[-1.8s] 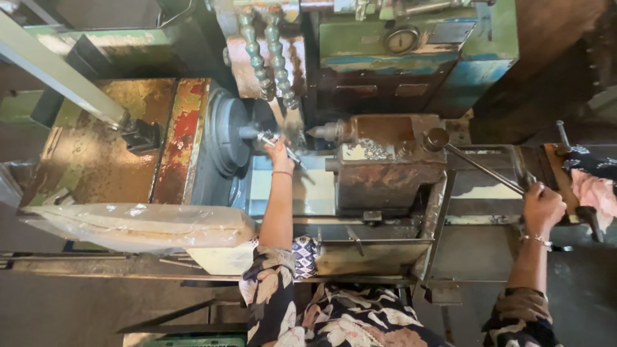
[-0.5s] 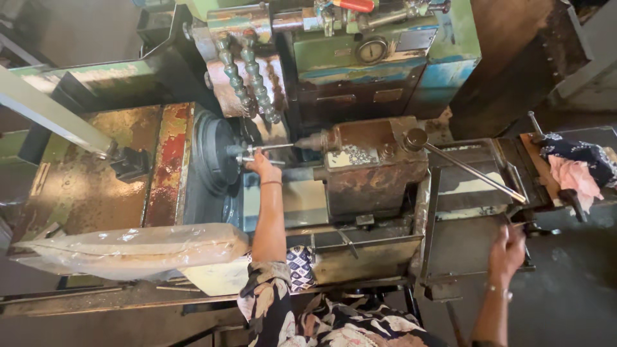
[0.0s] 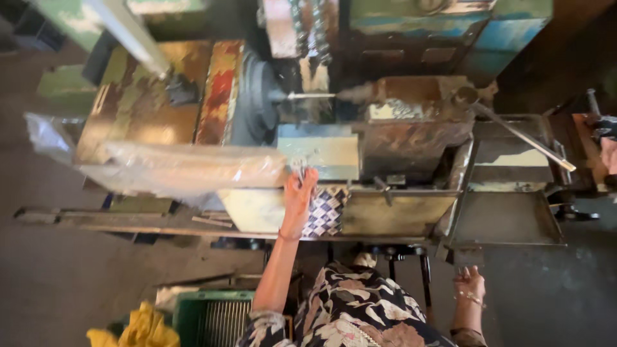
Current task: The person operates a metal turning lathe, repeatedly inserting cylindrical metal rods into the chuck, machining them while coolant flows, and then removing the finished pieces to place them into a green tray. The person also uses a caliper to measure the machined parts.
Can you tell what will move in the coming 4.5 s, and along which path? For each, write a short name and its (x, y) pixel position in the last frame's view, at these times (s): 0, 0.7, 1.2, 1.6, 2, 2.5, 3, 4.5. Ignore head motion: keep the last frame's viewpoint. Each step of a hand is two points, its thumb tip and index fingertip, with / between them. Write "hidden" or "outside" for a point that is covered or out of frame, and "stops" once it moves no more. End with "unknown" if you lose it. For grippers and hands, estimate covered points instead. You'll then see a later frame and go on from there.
cylindrical steel rod: (300, 177) outside outside outside outside outside outside outside
ring-shaped metal clamp dog: (298, 172) outside outside outside outside outside outside outside
small metal tightening key: (425, 245) (245, 336) outside outside outside outside outside outside
left hand: (312, 174)/(314, 180) outside outside outside outside outside outside outside
right hand: (477, 258)/(468, 263) (251, 337)/(252, 340) outside outside outside outside outside outside

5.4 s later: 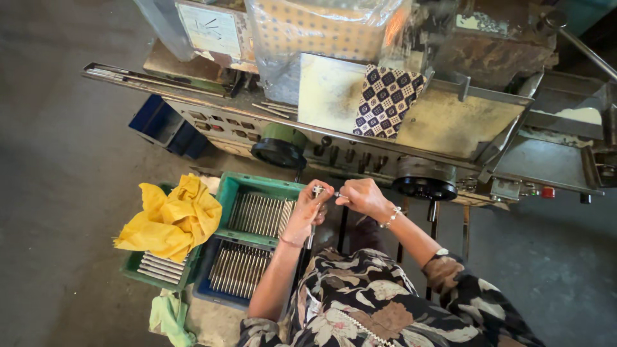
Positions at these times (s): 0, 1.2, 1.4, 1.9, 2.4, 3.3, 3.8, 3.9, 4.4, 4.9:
long steel tailstock lever: (590, 53) (590, 53) (590, 53) (590, 53) (590, 53) (611, 26) (607, 28) (606, 29) (601, 31) (599, 34)
cylindrical steel rod: (312, 222) (329, 220) (329, 219) (326, 238) (281, 236) (417, 30) (411, 28) stops
ring-shaped metal clamp dog: (318, 191) (329, 195) (331, 194) (340, 204) (262, 224) hidden hidden hidden hidden hidden
small metal tightening key: (340, 196) (362, 209) (366, 206) (362, 212) (408, 198) (566, 94) outside outside stops
left hand: (332, 190)/(328, 194) (349, 194)/(342, 197) (352, 194)/(345, 198) (340, 202)/(341, 205) (262, 210)/(266, 218) outside outside outside outside outside
right hand: (335, 203)/(346, 193) (364, 225)/(369, 224) (365, 222)/(368, 229) (356, 215)/(371, 219) (400, 194)/(406, 206) outside outside stops

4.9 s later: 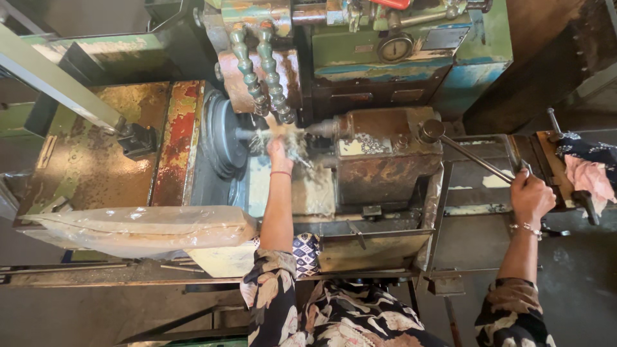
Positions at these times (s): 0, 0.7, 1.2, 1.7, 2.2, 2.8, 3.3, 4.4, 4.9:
cylindrical steel rod: hidden (289, 141) (293, 131) (276, 137) (274, 144) (244, 279) outside outside outside
cylindrical steel rod: (300, 160) (305, 164) (303, 128) (283, 132) (281, 132) (281, 132) hidden hidden hidden
ring-shaped metal clamp dog: hidden hidden (280, 121) (261, 132) (259, 132) (259, 132) hidden hidden hidden
ring-shaped metal clamp dog: hidden (267, 134) (268, 123) (253, 138) (250, 141) (236, 283) outside outside outside
small metal tightening key: (525, 168) hidden hidden (524, 168) (480, 250) (435, 334) outside outside outside
left hand: (279, 129)/(279, 122) (287, 125)/(280, 126) (292, 120)/(280, 117) (276, 126)/(260, 127) (270, 121)/(260, 122) (256, 281)/(255, 286) outside outside outside
right hand: (524, 167)/(524, 181) (526, 165)/(526, 178) (530, 163)/(528, 167) (522, 168)/(522, 180) (545, 219)/(529, 225) (450, 306)/(436, 308) outside outside outside

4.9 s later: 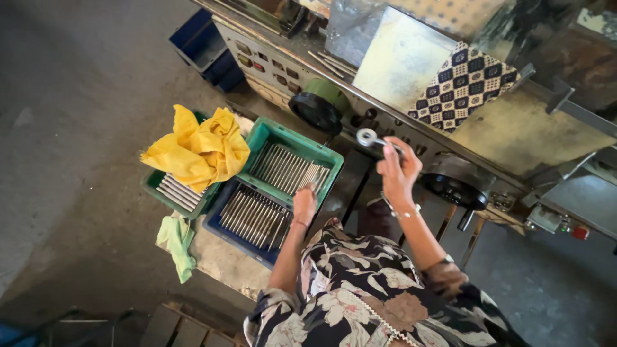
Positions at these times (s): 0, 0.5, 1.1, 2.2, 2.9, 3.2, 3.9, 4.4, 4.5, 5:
cylindrical steel rod: hidden (286, 226) (289, 234) (382, 215) (371, 216) (382, 209) (383, 226) (386, 228) (385, 227) (364, 226)
ring-shaped metal clamp dog: (367, 137) (404, 184) (403, 200) (382, 211) (385, 184) (384, 195) (396, 193) (394, 191) (393, 189) (376, 195)
small metal tightening key: (396, 148) (427, 197) (422, 212) (394, 203) (407, 198) (409, 212) (422, 220) (424, 210) (422, 203) (397, 211)
left hand: (315, 186)/(315, 182) (299, 217)/(293, 222) (306, 240)/(298, 248) (389, 222)/(389, 204) (399, 192)/(394, 192) (407, 202)/(398, 200) (409, 197)/(402, 196) (414, 193)/(405, 194) (415, 191)/(405, 193) (387, 195)/(382, 198)
right hand: (387, 147)/(385, 141) (419, 194)/(417, 190) (415, 209)/(415, 204) (399, 196)/(401, 210) (400, 199)/(407, 193) (404, 211)/(410, 204) (413, 233)/(410, 236) (416, 222)/(417, 230) (415, 217)/(413, 226) (390, 215)/(402, 222)

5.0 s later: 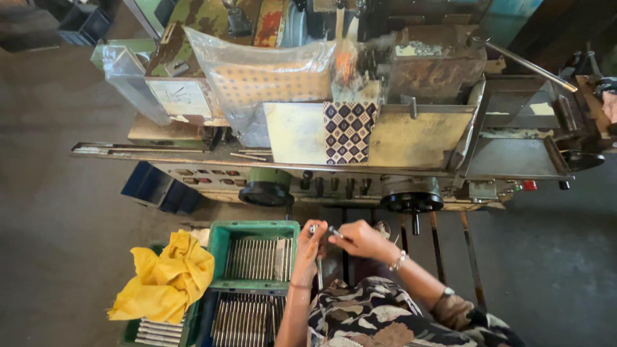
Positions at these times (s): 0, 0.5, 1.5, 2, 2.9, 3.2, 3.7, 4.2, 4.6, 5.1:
long steel tailstock lever: (531, 66) (531, 66) (531, 66) (531, 66) (521, 54) stops
cylindrical steel rod: (318, 260) (320, 261) (348, 198) (380, 80) (368, 46) (371, 45) (376, 9) (362, 19) (357, 16) (356, 17)
ring-shaped metal clamp dog: hidden hidden hidden hidden (339, 15) (344, 16) (352, 3) (340, 16) (335, 21) (333, 23)
ring-shaped metal clamp dog: (314, 228) (322, 227) (344, 171) hidden hidden hidden (361, 0) (347, 12) (340, 14) (339, 16)
small metal tightening key: (336, 233) (343, 230) (370, 179) (459, 112) (562, 35) hidden hidden hidden (560, 32) (562, 37)
left hand: (324, 224)/(323, 228) (332, 224)/(330, 229) (357, 167)/(353, 171) (384, 43)/(388, 47) (355, 13)/(350, 10) (362, 6)/(353, 10) outside/(359, 2) (359, 8)/(347, 12) (352, 8)/(339, 14) (349, 9)/(337, 16)
right hand: (332, 239)/(347, 240) (341, 236)/(347, 232) (368, 184)/(367, 194) (473, 55)/(478, 60) (559, 34)/(557, 53) (563, 28)/(562, 44) (566, 26)/(564, 35) (565, 28)/(563, 37) (558, 31)/(559, 48) (557, 40)/(556, 57)

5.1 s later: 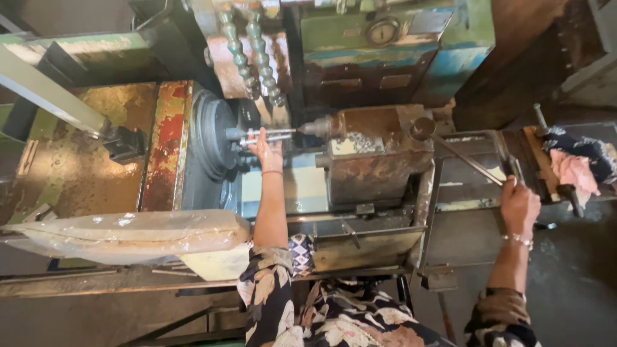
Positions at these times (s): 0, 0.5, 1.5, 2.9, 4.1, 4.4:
cylindrical steel rod: (269, 140) (277, 130) outside outside outside outside
ring-shaped metal clamp dog: (245, 143) (245, 131) outside outside outside outside
small metal tightening key: (515, 169) (418, 246) outside outside outside outside
left hand: (262, 126)/(250, 129) (265, 127)/(258, 124) outside outside outside outside
right hand: (510, 174)/(510, 188) (477, 266)/(470, 272) outside outside outside outside

